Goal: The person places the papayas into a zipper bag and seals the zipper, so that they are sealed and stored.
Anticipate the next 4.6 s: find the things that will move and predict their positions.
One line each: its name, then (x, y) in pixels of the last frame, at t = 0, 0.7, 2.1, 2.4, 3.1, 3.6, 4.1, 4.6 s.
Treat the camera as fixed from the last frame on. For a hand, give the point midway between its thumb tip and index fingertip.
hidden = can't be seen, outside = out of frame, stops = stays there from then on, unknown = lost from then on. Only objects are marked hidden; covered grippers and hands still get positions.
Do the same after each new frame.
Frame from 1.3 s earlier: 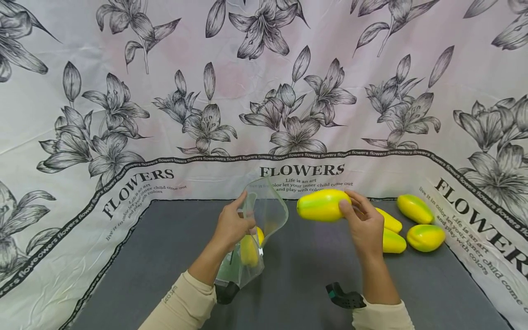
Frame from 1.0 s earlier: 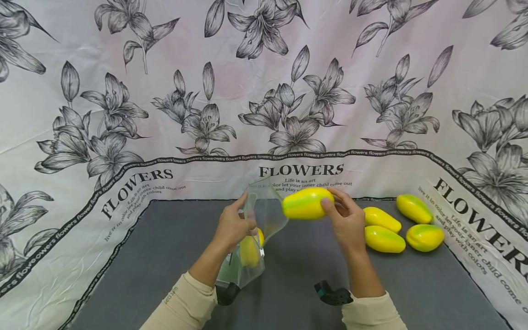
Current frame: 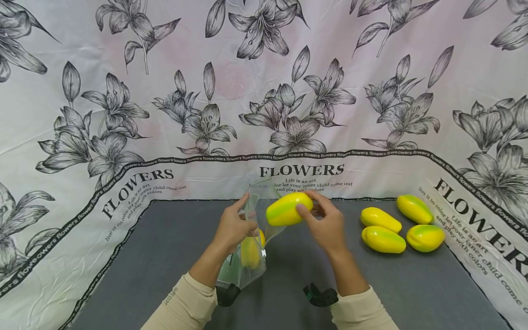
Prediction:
yellow-green papaya: (252, 248) (248, 253) (242, 248) stops
yellow-green papaya: (289, 209) (270, 226) (262, 224) (260, 223) (261, 226) stops
left hand: (256, 208) (254, 207) (247, 199) stops
right hand: (305, 198) (299, 199) (375, 209) (398, 222) (404, 231) (402, 233) stops

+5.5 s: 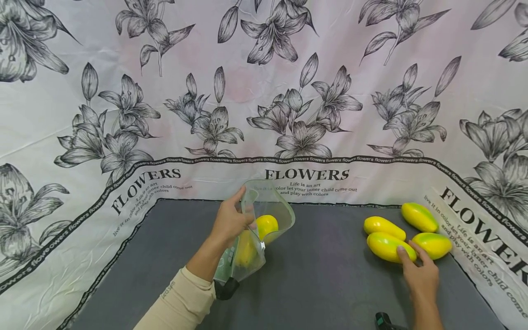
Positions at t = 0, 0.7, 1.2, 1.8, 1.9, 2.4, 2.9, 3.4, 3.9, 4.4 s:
yellow-green papaya: (391, 247) (390, 238) (384, 230) (374, 221) (371, 220) (356, 214) (334, 208) (311, 207) (297, 206) (289, 205)
right hand: (411, 241) (407, 230) (402, 223) (393, 216) (391, 214) (376, 207) (354, 201) (328, 199) (314, 198) (303, 197)

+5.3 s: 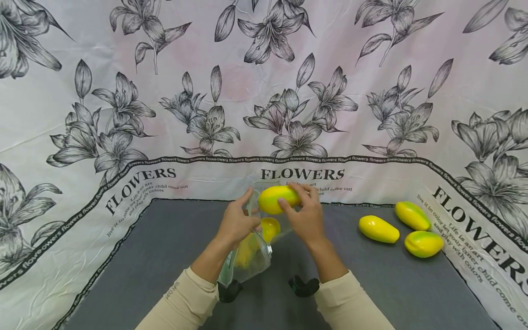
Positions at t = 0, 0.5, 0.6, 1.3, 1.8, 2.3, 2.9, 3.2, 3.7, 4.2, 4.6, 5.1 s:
left hand: (259, 204) (260, 203) (260, 203) (256, 199) (255, 198) (255, 198) (250, 197) (250, 197) (251, 197) stops
right hand: (287, 191) (279, 192) (278, 191) (285, 188) (306, 188) (339, 190) (380, 198) (390, 209) (388, 219) (389, 226) (387, 231) (388, 224)

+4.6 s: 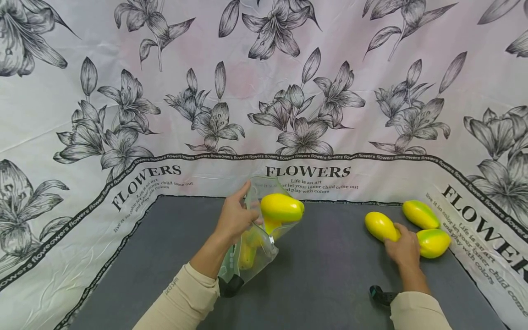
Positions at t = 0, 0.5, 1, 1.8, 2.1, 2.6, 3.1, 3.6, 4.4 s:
yellow-green papaya: (269, 227) (270, 228) (269, 229) (269, 228) (269, 228) (270, 229) (269, 230) (269, 230) (259, 238)
yellow-green papaya: (383, 227) (380, 225) (381, 218) (382, 215) (379, 215) (367, 217) (341, 223) (327, 222) (311, 219)
right hand: (394, 230) (395, 224) (398, 217) (401, 216) (398, 217) (387, 218) (361, 220) (348, 220) (330, 213)

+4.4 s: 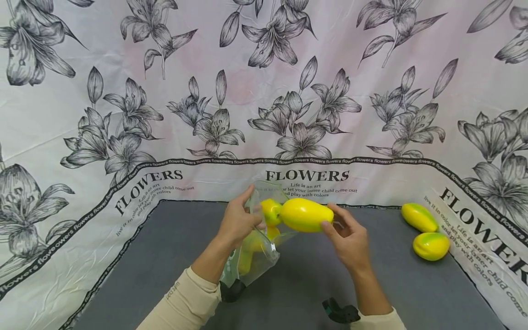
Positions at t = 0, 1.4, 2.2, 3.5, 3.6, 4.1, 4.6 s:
yellow-green papaya: (259, 239) (252, 242) stops
yellow-green papaya: (306, 215) (284, 218) (283, 223) stops
right hand: (328, 214) (300, 212) (307, 214) (370, 217) (375, 218) (402, 221) (431, 226)

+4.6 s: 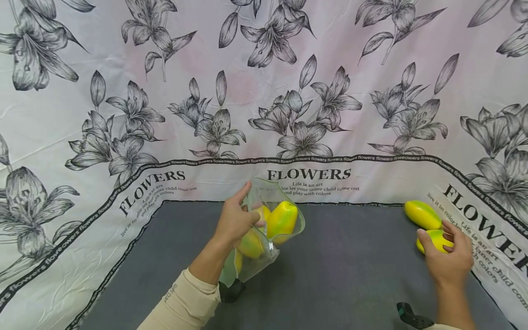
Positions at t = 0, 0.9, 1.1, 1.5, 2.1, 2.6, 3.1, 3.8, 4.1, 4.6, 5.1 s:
yellow-green papaya: (435, 242) (435, 242) (435, 242) (436, 243) (436, 244) (437, 245) (431, 244) (419, 240) (414, 234) (410, 222) (391, 215)
right hand: (433, 223) (449, 239) (447, 240) (443, 239) (443, 240) (445, 241) (443, 243) (435, 239) (432, 234) (431, 223) (414, 215)

